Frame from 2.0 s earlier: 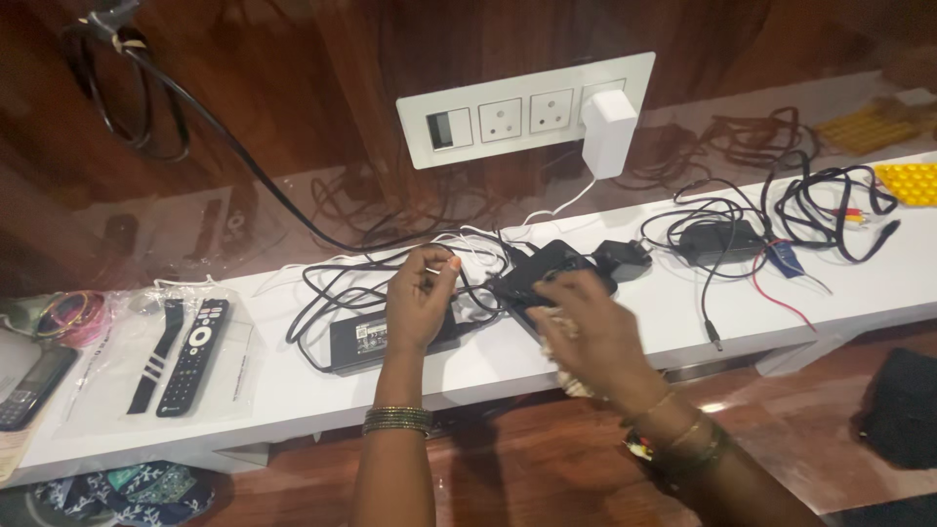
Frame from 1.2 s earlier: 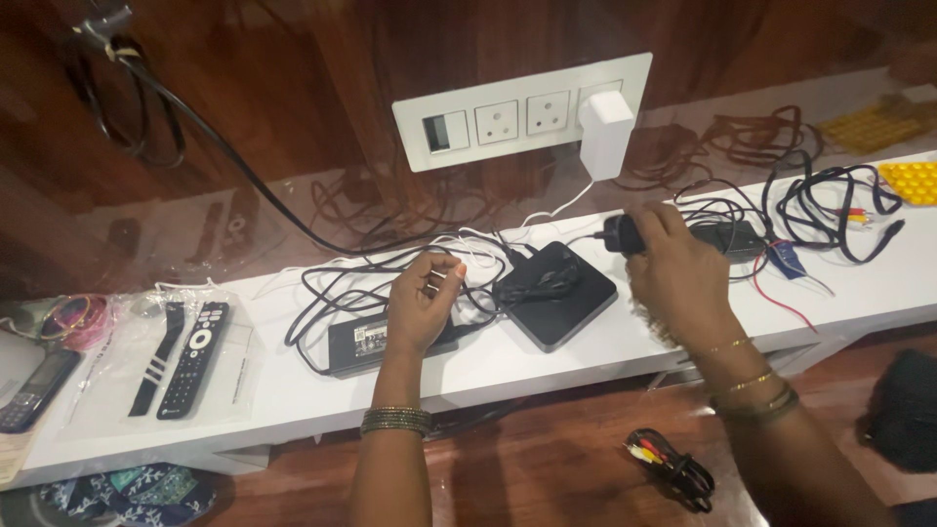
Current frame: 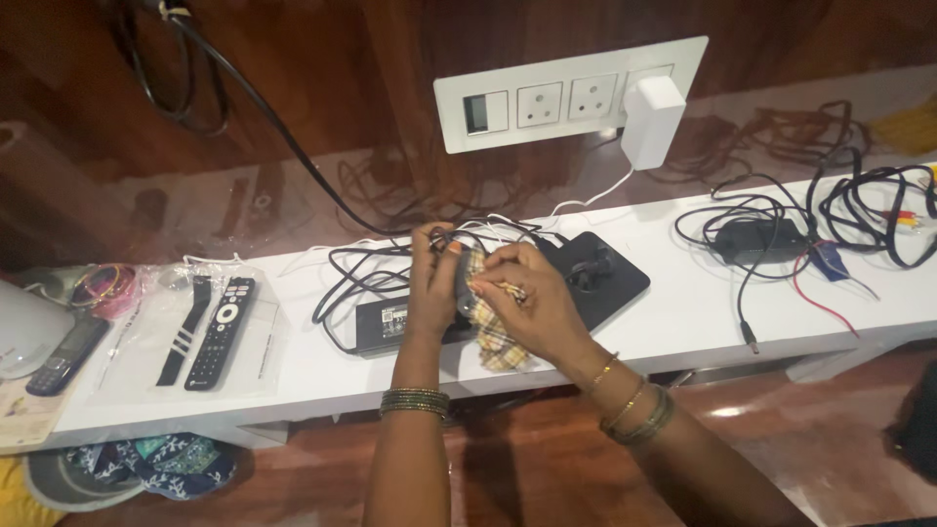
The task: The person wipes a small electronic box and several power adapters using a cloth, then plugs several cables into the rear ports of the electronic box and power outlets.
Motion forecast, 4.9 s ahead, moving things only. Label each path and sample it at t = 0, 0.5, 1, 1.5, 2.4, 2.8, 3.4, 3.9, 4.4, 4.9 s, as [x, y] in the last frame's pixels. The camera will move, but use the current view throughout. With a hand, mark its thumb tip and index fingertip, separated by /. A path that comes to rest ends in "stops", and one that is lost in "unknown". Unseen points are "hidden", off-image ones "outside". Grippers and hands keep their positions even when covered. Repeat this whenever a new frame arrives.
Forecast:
yellow checkered cloth: [495, 315] [495, 314] [486, 302] [495, 312] [515, 274] [530, 289] [513, 247] [532, 292] [548, 309] [530, 257]
small black plug-in power adapter with cord: [464, 285] [469, 301] [467, 294] [474, 298] [480, 295] [478, 295] [481, 296] [475, 297] [483, 307] [482, 306]
left hand: [455, 241]/[452, 227] [473, 247]/[465, 243] [465, 242]/[458, 239] [480, 253]/[464, 231] [479, 249]/[476, 238] [469, 246]/[475, 243] [474, 249]/[480, 245] [466, 249]/[472, 244] [480, 261]/[481, 233] [482, 251]/[488, 259]
right hand: [482, 287]/[482, 277] [480, 290]/[481, 279] [473, 333]/[477, 281] [489, 317]/[490, 283] [517, 270]/[523, 222] [548, 279]/[529, 240] [540, 266]/[506, 230] [529, 274]/[522, 240] [527, 269]/[523, 246] [534, 224]/[546, 200]

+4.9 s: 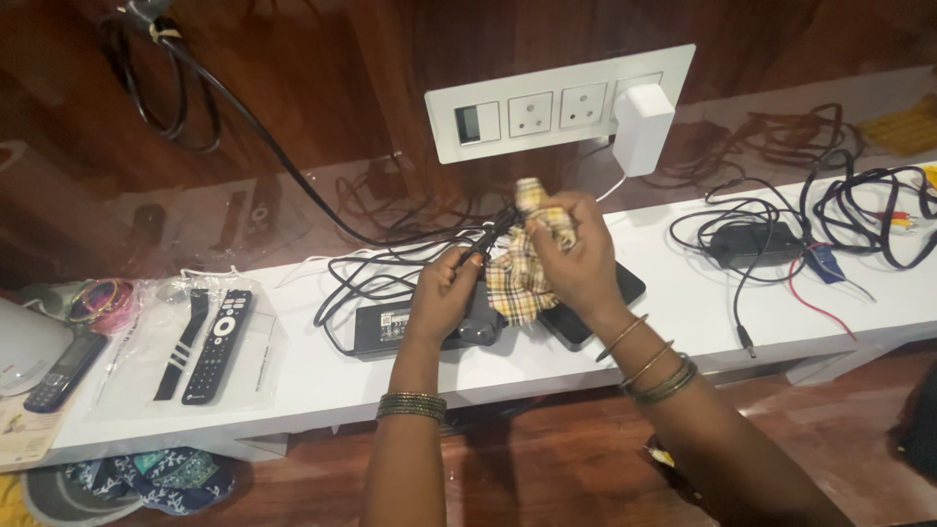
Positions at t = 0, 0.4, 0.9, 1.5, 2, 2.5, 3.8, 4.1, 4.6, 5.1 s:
yellow checkered cloth: [524, 263] [529, 252] [548, 252] [591, 298] [564, 281] [544, 253] [595, 270] [638, 312] [647, 296] [649, 294]
small black plug-in power adapter with cord: [479, 313] [479, 315] [477, 312] [480, 304] [476, 302] [479, 300] [477, 299] [478, 296] [490, 285] [490, 299]
left hand: [477, 258]/[483, 266] [475, 264]/[486, 268] [472, 259]/[482, 260] [467, 251]/[469, 255] [463, 250]/[468, 254] [465, 250]/[467, 256] [465, 245]/[466, 250] [466, 246]/[464, 248] [478, 241]/[466, 242] [478, 262]/[468, 259]
right hand: [527, 230]/[539, 206] [539, 243]/[525, 208] [574, 243]/[562, 206] [579, 284]/[587, 244] [555, 261]/[573, 237] [555, 279]/[547, 259] [592, 253]/[584, 235] [639, 293]/[633, 274] [651, 295]/[653, 295] [654, 292]/[655, 293]

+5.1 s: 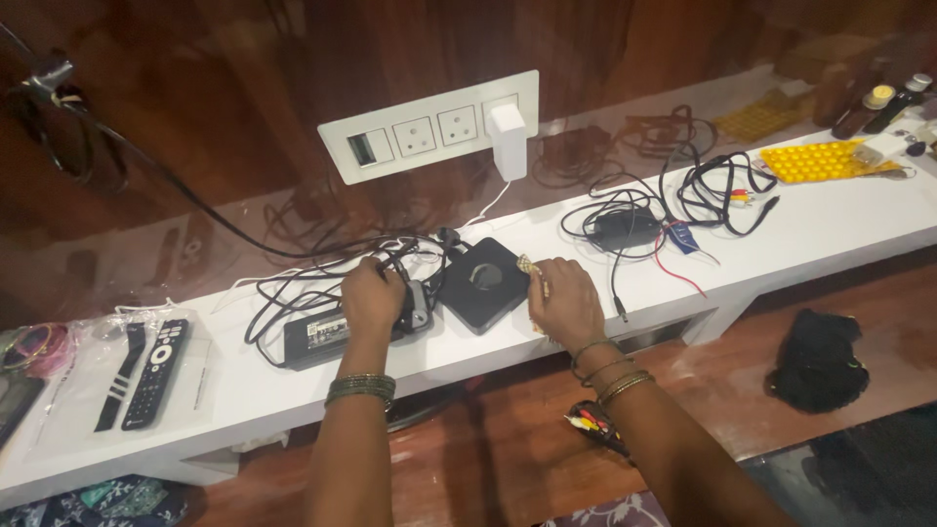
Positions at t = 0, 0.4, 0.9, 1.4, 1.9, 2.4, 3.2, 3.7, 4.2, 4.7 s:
yellow checkered cloth: [531, 278] [530, 278] [530, 275] [529, 274] [532, 271] [530, 274] [477, 312] [461, 307] [474, 334] [518, 283]
small black plug-in power adapter with cord: [414, 305] [426, 325] [438, 335] [397, 268] [390, 257] [370, 265] stops
left hand: [390, 270]/[382, 269] [400, 284]/[372, 257] [461, 338]/[423, 306] [416, 281]/[398, 246] [416, 271]/[397, 263] [497, 333]/[422, 279] [496, 336]/[424, 273] [485, 331]/[419, 277] [493, 336]/[436, 272] [498, 335]/[421, 270]
right hand: [534, 276]/[536, 276] [534, 276]/[537, 274] [533, 275]/[537, 273] [533, 277]/[536, 276] [535, 275]/[538, 274] [534, 275]/[539, 276] [491, 339]/[475, 324] [469, 331]/[465, 312] [448, 294]/[435, 284] [494, 249]/[493, 243]

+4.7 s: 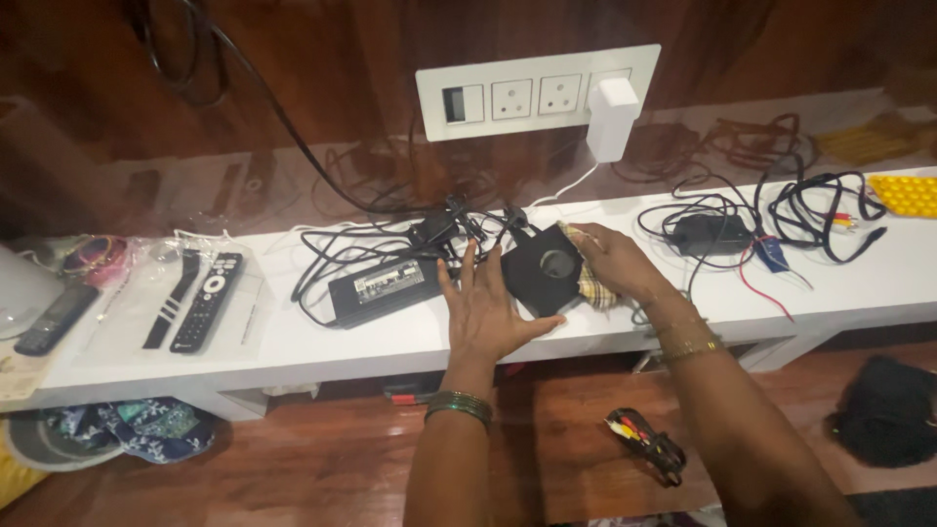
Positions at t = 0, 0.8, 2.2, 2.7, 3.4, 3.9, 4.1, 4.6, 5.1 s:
yellow checkered cloth: [590, 275] [582, 297] [530, 317] [539, 306] [570, 269] [589, 297] [596, 320] [583, 278] [533, 322]
left hand: [565, 326]/[492, 245] [560, 329]/[505, 250] [554, 329]/[498, 246] [565, 329]/[486, 236] [561, 325]/[490, 240] [560, 324]/[492, 243] [563, 324]/[493, 243] [560, 324]/[490, 245] [546, 336]/[496, 255]
right hand: [572, 235]/[569, 229] [594, 315]/[588, 290] [516, 276]/[498, 261] [507, 268]/[503, 256] [543, 225]/[541, 224] [588, 257]/[584, 249] [605, 274]/[607, 269] [587, 277]/[589, 259] [509, 282]/[500, 268]

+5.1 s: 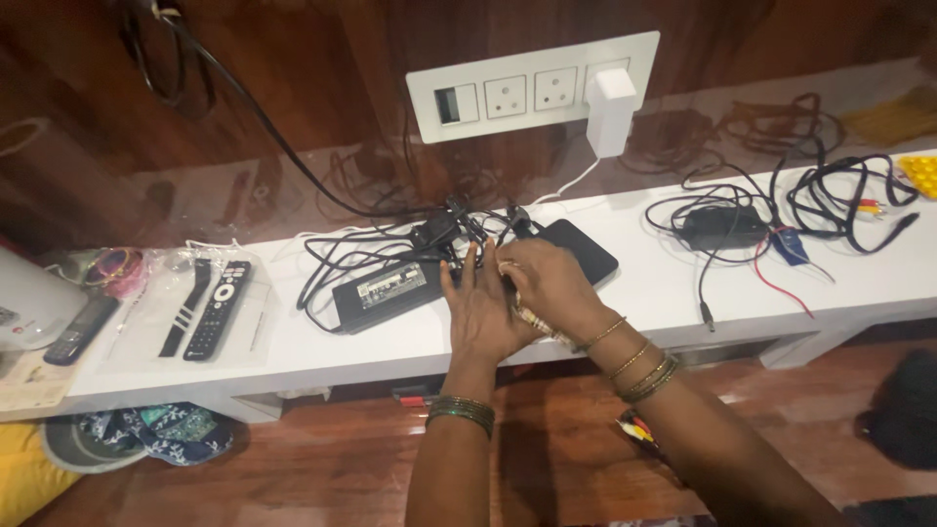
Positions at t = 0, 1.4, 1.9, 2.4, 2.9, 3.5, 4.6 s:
yellow checkered cloth: [536, 318] [636, 293] [566, 234] [572, 227] [584, 229] [589, 256] [570, 287]
left hand: [552, 330]/[499, 250] [566, 319]/[522, 257] [566, 319]/[502, 242] [567, 315]/[497, 237] stops
right hand: [511, 277]/[501, 263] [633, 277]/[626, 268] [580, 240]/[562, 226] [583, 233]/[571, 219] [603, 249]/[587, 226] [504, 259]/[502, 250] [591, 315]/[562, 294]

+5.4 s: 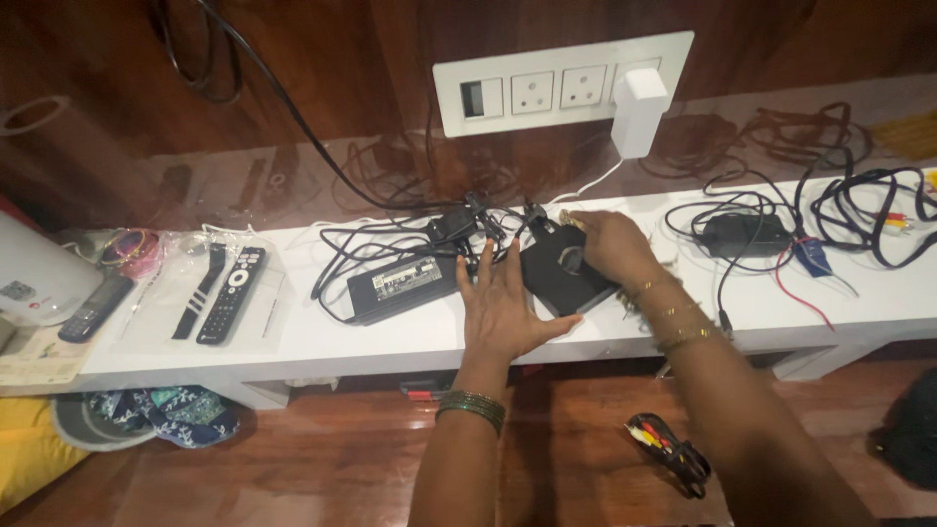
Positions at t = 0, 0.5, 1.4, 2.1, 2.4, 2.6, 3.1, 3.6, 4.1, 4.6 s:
yellow checkered cloth: [574, 222] [577, 223] [634, 267] [610, 286] [641, 306] [677, 303] [649, 289] [612, 258] [562, 339] [669, 288]
left hand: [580, 324]/[511, 241] [580, 326]/[509, 241] [581, 326]/[509, 241] [552, 317]/[502, 235] [578, 323]/[505, 240] [582, 322]/[508, 244] [581, 326]/[510, 252] [571, 315]/[509, 250] [574, 312]/[510, 246] [578, 317]/[514, 248]
right hand: [589, 230]/[567, 214] [572, 225]/[562, 220] [551, 245]/[547, 229] [539, 316]/[518, 282] [596, 324]/[563, 295] [629, 287]/[607, 252] [625, 273]/[619, 244] [632, 232]/[595, 223] [605, 276]/[556, 270] [665, 273]/[662, 279]

